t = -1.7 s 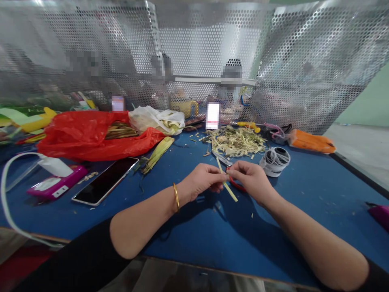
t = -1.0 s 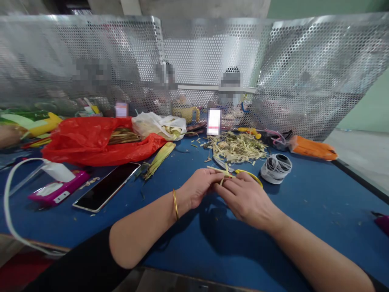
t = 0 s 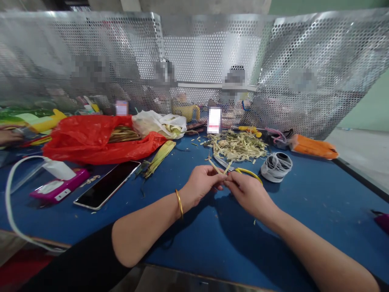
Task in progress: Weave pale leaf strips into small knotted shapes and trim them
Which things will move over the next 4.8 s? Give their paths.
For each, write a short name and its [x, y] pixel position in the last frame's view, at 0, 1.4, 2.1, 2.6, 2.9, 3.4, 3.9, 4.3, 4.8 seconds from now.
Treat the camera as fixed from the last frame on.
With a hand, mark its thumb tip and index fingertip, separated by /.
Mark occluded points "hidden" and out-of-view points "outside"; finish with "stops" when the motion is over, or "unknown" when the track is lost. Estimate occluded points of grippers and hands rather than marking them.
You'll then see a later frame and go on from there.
cross-shaped knotted leaf strips: [222, 173] [222, 171] [223, 169] [211, 165] [206, 167] [202, 164] stops
wide pale husk piece: hidden hidden hidden hidden hidden [260, 132] [236, 170] [239, 177] [237, 168]
left hand: [229, 175]/[227, 175] [229, 169]/[227, 173] [224, 170]/[224, 175] [212, 167]/[214, 165] [212, 164]/[210, 172] [207, 154]/[199, 140] [243, 174]/[240, 177] [236, 181]/[235, 184] [223, 169]/[225, 170]
right hand: [227, 180]/[232, 189] [229, 173]/[227, 179] [234, 173]/[232, 178] [243, 156]/[240, 153] [235, 146]/[234, 150] [265, 132]/[263, 133] [243, 167]/[244, 172] [241, 169]/[240, 172] [245, 165]/[248, 171]

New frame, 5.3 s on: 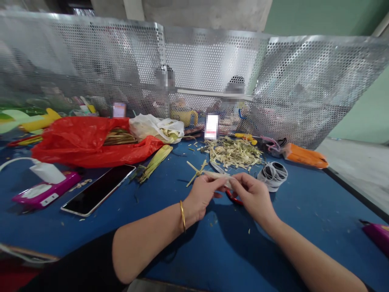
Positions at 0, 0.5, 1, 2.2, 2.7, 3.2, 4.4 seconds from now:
wide pale husk piece: [220, 178] [223, 180] [223, 179] [209, 179] [203, 173] hidden [220, 194]
red and yellow handled scissors: [232, 188] [232, 188] [232, 188] [236, 185] [237, 176] [238, 183] [237, 185]
left hand: [229, 178]/[226, 181] [220, 171]/[219, 175] [213, 157]/[217, 170] [219, 170]/[218, 173] [215, 163]/[212, 165] unknown
right hand: [231, 179]/[232, 186] [229, 182]/[229, 186] [230, 182]/[231, 189] [241, 194]/[239, 177] [232, 188]/[231, 168] [230, 194]/[230, 172] [219, 187]/[221, 194]

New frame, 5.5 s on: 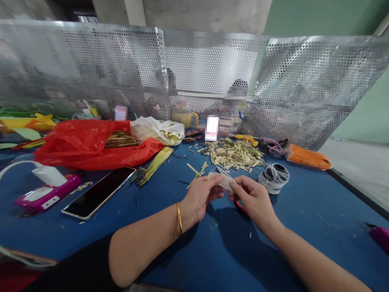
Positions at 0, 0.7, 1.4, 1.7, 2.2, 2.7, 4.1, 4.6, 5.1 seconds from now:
left hand: [223, 176]/[225, 179] [220, 171]/[224, 178] [226, 176]/[221, 181] [222, 175]/[219, 179] [225, 179]/[222, 185] [229, 177]/[226, 184] [237, 186]/[229, 189] [229, 183]/[225, 185] [229, 186]/[225, 187]
right hand: [230, 182]/[231, 190] [235, 186]/[225, 179] [229, 194]/[219, 183] [235, 192]/[227, 188] [231, 199]/[222, 201] [232, 193]/[223, 194] [228, 189]/[233, 184] [231, 186]/[233, 183] [232, 187]/[228, 189]

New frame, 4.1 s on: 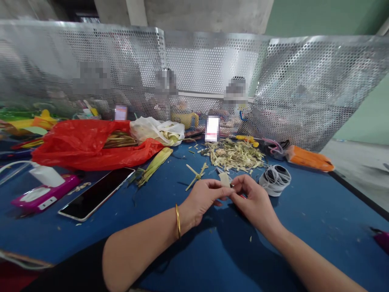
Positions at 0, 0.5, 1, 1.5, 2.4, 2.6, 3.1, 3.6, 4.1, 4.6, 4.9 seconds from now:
wide pale husk piece: [225, 180] [223, 177] [223, 180] [227, 177] [234, 183] [228, 182] [225, 177] [232, 178] [232, 180] [227, 178] [225, 178]
left hand: [237, 188]/[229, 191] [229, 185]/[225, 186] [228, 188]/[225, 189] [232, 185]/[228, 186] [237, 189]/[229, 188] [233, 188]/[226, 188] [226, 187]/[226, 186] [229, 184]/[228, 186] [233, 187]/[229, 189] [228, 183]/[226, 189] [228, 186]/[226, 189]
right hand: [227, 190]/[232, 186] [231, 187]/[233, 184] stops

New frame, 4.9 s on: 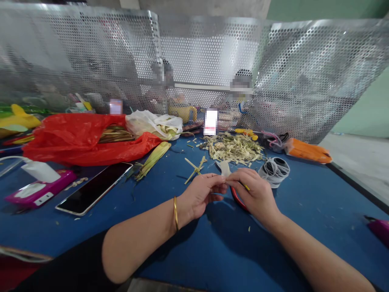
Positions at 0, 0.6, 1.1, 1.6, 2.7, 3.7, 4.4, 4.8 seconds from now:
wide pale husk piece: [224, 171] [228, 175] [225, 173] [227, 175] [225, 175] [229, 178] stops
right hand: [231, 180]/[227, 184] [232, 177]/[237, 178] [232, 180]/[229, 182] [232, 179]/[230, 182] [231, 180]/[227, 182] [232, 178]/[234, 181] [233, 178]/[230, 180] [234, 178]/[234, 181]

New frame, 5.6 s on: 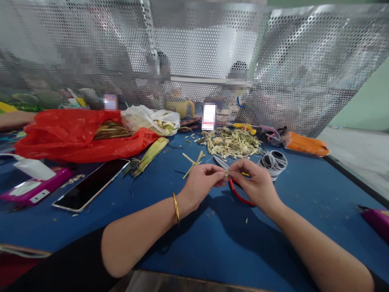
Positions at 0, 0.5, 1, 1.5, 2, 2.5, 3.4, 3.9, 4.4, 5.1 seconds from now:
wide pale husk piece: [227, 174] [228, 172] [227, 172] [227, 175] [225, 168] [226, 172] [226, 182] [226, 180] [231, 186] [216, 175]
thin grey wire piece: hidden hidden hidden hidden hidden hidden [271, 154] [273, 158] [234, 191] [218, 199]
left hand: [228, 174]/[229, 175] [225, 172]/[227, 175] [227, 172]/[228, 174] [225, 175]/[225, 180] [223, 163]/[225, 173] [227, 170]/[227, 171] [228, 176]/[228, 180] [230, 176]/[228, 181] [238, 184]/[234, 188] [218, 172]/[218, 174]
right hand: [231, 172]/[230, 175] [231, 173]/[227, 169] [232, 173]/[229, 176] [227, 177]/[224, 179] [228, 170]/[228, 178] [224, 173]/[223, 180] [276, 161]/[272, 149] [276, 165]/[271, 171] [237, 205]/[236, 210] [254, 195]/[245, 181]

